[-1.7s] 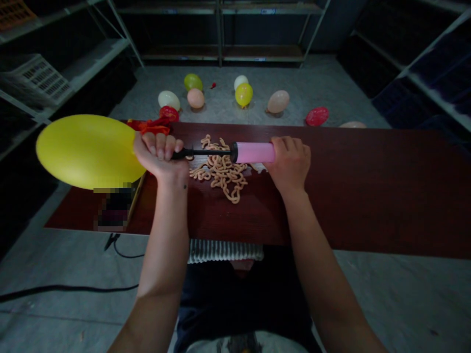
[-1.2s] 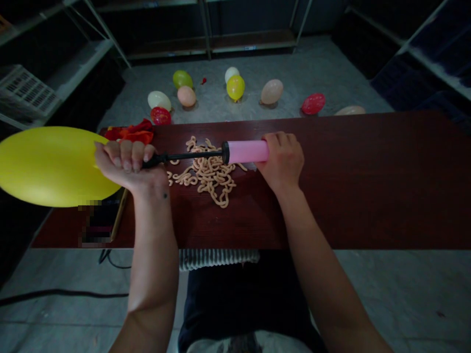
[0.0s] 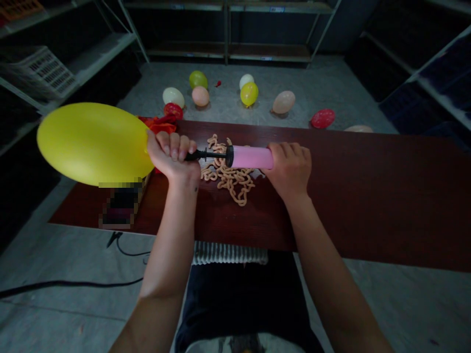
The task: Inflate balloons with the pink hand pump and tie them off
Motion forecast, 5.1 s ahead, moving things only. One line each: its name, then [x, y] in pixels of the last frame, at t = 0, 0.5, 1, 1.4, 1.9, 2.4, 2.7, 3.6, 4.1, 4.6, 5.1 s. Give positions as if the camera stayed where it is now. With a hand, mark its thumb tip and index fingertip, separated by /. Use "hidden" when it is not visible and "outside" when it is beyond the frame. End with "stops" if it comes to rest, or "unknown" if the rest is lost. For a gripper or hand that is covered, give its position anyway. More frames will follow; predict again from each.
yellow balloon: [95, 143] [86, 147] [110, 139] [110, 132] [95, 141] [83, 146] [98, 146] [104, 141] [83, 148] [96, 143] [113, 134]
pink hand pump: [245, 157] [264, 152] [246, 162] [237, 164] [243, 159] [265, 154] [265, 156] [235, 161] [257, 155] [262, 157] [236, 166]
left hand: [142, 120]/[166, 152] [132, 130]/[148, 153] [158, 121]/[174, 154] [166, 126]/[182, 155] [153, 130]/[167, 155] [137, 133]/[150, 155] [143, 132]/[157, 153] [161, 126]/[177, 157] [142, 131]/[152, 155] [144, 131]/[157, 154] [166, 123]/[183, 157]
right hand: [265, 157]/[267, 150] [289, 152]/[288, 142] [260, 167]/[265, 160] [249, 170]/[257, 161] [260, 160]/[265, 152] [288, 156]/[287, 144] [282, 158]/[284, 151] [254, 161]/[256, 153] [279, 155]/[279, 146] [279, 159]/[282, 155] [249, 172]/[255, 163]

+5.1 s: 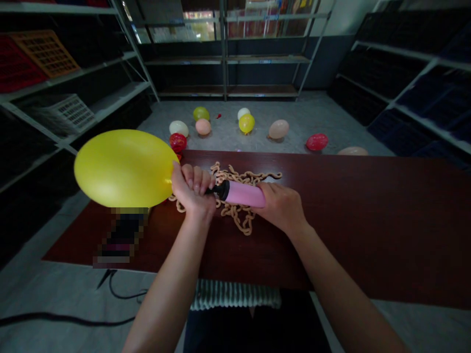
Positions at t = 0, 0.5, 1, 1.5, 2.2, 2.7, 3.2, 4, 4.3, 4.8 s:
yellow balloon: [126, 169] [98, 178] [70, 173] [138, 122] [102, 108] [34, 79] [51, 112] [67, 87] [45, 89] [45, 103]
pink hand pump: [240, 193] [250, 186] [268, 185] [257, 181] [237, 127] [255, 125] [267, 112] [241, 127] [255, 126] [273, 113]
left hand: [174, 156]/[188, 187] [158, 158]/[175, 186] [144, 157]/[161, 184] [186, 123]/[207, 156] [142, 77]/[173, 109] [106, 72]/[140, 108] [104, 83]/[120, 108] [147, 73]/[169, 114] [137, 79]/[155, 112] [123, 80]/[138, 112]
right hand: [252, 198]/[258, 189] [269, 186]/[270, 177] [283, 189]/[285, 179] [265, 190]/[269, 177] [255, 142]/[258, 128] [271, 145]/[273, 129] [292, 119]/[294, 108] [262, 138]/[264, 130] [272, 139]/[273, 127] [292, 122]/[296, 113]

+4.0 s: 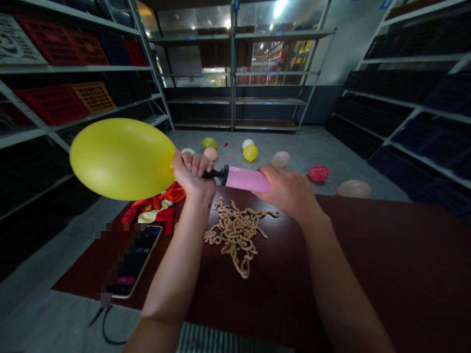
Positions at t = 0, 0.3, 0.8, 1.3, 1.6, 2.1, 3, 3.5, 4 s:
yellow balloon: [123, 159] [110, 161] [106, 168] [138, 163] [126, 160] [96, 165] [142, 171] [103, 166] [106, 172]
pink hand pump: [241, 178] [253, 178] [267, 171] [238, 178] [239, 177] [258, 175] [243, 178] [254, 176] [271, 173]
left hand: [175, 143]/[186, 170] [167, 145]/[176, 169] [158, 146]/[164, 168] [181, 152]/[185, 169] [178, 149]/[184, 169] [151, 149]/[163, 167] [180, 152]/[192, 171] [170, 142]/[177, 169] [161, 147]/[170, 169]
right hand: [259, 186]/[261, 178] [268, 187]/[269, 176] [284, 176]/[287, 168] [260, 181]/[260, 177] [258, 182]/[259, 176] [272, 183]/[275, 172] [263, 183]/[263, 175] [270, 181]/[269, 171] [287, 176]/[289, 170]

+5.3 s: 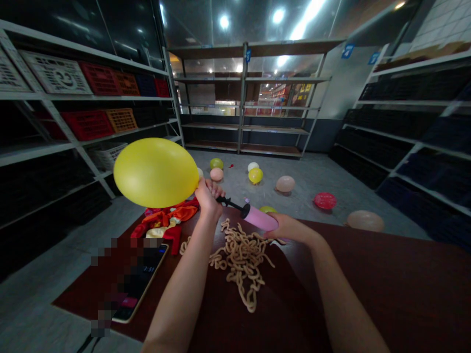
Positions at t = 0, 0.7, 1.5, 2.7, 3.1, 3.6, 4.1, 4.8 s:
yellow balloon: [156, 173] [158, 190] [150, 184] [152, 197] [159, 184] [130, 187] [129, 192] [164, 179]
pink hand pump: [257, 217] [278, 215] [246, 206] [260, 202] [250, 205] [261, 202] [272, 203] [253, 209]
left hand: [205, 176]/[209, 190] [196, 172]/[198, 189] [201, 174]/[204, 188] [197, 177]/[201, 192] [202, 172]/[206, 192] [186, 170]/[188, 188] [180, 171]/[184, 188] [213, 171]/[214, 191]
right hand: [264, 236]/[258, 225] [289, 231]/[288, 221] [254, 219]/[256, 206] [272, 209]/[272, 199] [257, 212]/[258, 199] [271, 207]/[270, 197] [279, 210]/[284, 200] [256, 219]/[262, 209]

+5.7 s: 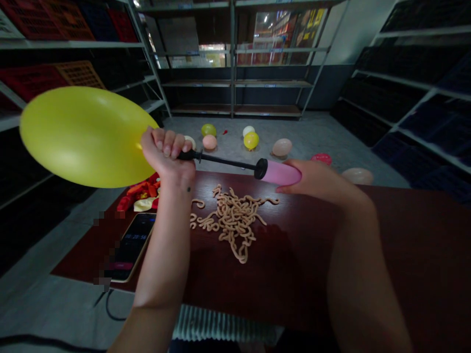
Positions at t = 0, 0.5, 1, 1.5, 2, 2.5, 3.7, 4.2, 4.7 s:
yellow balloon: [87, 136] [114, 166] [116, 151] [82, 147] [96, 166] [121, 152] [121, 155] [68, 150] [81, 151]
pink hand pump: [274, 172] [257, 158] [239, 167] [259, 163] [264, 159] [243, 166] [247, 169] [248, 167] [270, 171]
left hand: [149, 119]/[159, 149] [161, 126]/[171, 155] [173, 130]/[184, 155] [155, 131]/[162, 152] [149, 136]/[154, 153] [179, 136]/[188, 155] [180, 138]/[183, 155] [174, 133]/[184, 154] [158, 134]/[165, 153]
right hand: [276, 186]/[279, 176] [270, 163]/[270, 151] [247, 174]/[251, 164] [266, 171]/[270, 159] [274, 167]/[277, 154] [253, 173]/[254, 162] [258, 179]/[264, 169] [255, 176]/[260, 168] [276, 183]/[278, 173]

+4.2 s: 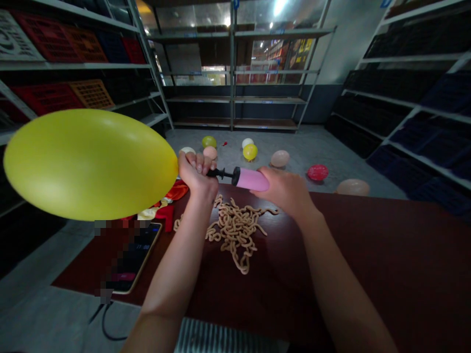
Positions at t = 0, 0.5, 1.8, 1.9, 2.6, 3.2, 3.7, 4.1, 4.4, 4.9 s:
yellow balloon: [91, 164] [101, 164] [106, 173] [107, 168] [141, 165] [90, 170] [125, 177] [126, 166] [120, 167] [84, 182]
pink hand pump: [249, 178] [269, 183] [269, 181] [271, 180] [243, 178] [260, 180] [263, 172] [243, 178] [246, 177] [275, 169]
left hand: [182, 148]/[191, 167] [167, 149]/[173, 166] [167, 149]/[172, 165] [163, 149]/[168, 165] [191, 152]/[195, 170] [164, 152]/[166, 166] [175, 156]/[181, 169] [187, 152]/[194, 169] [176, 147]/[183, 166] [162, 148]/[171, 169]
right hand: [254, 187]/[259, 180] [274, 194]/[276, 185] [275, 195]/[277, 180] [277, 194]/[281, 181] [256, 185]/[257, 176] [270, 191]/[270, 178] [272, 176]/[274, 162] [253, 183]/[255, 176] [256, 183]/[258, 176] [284, 172]/[288, 164]

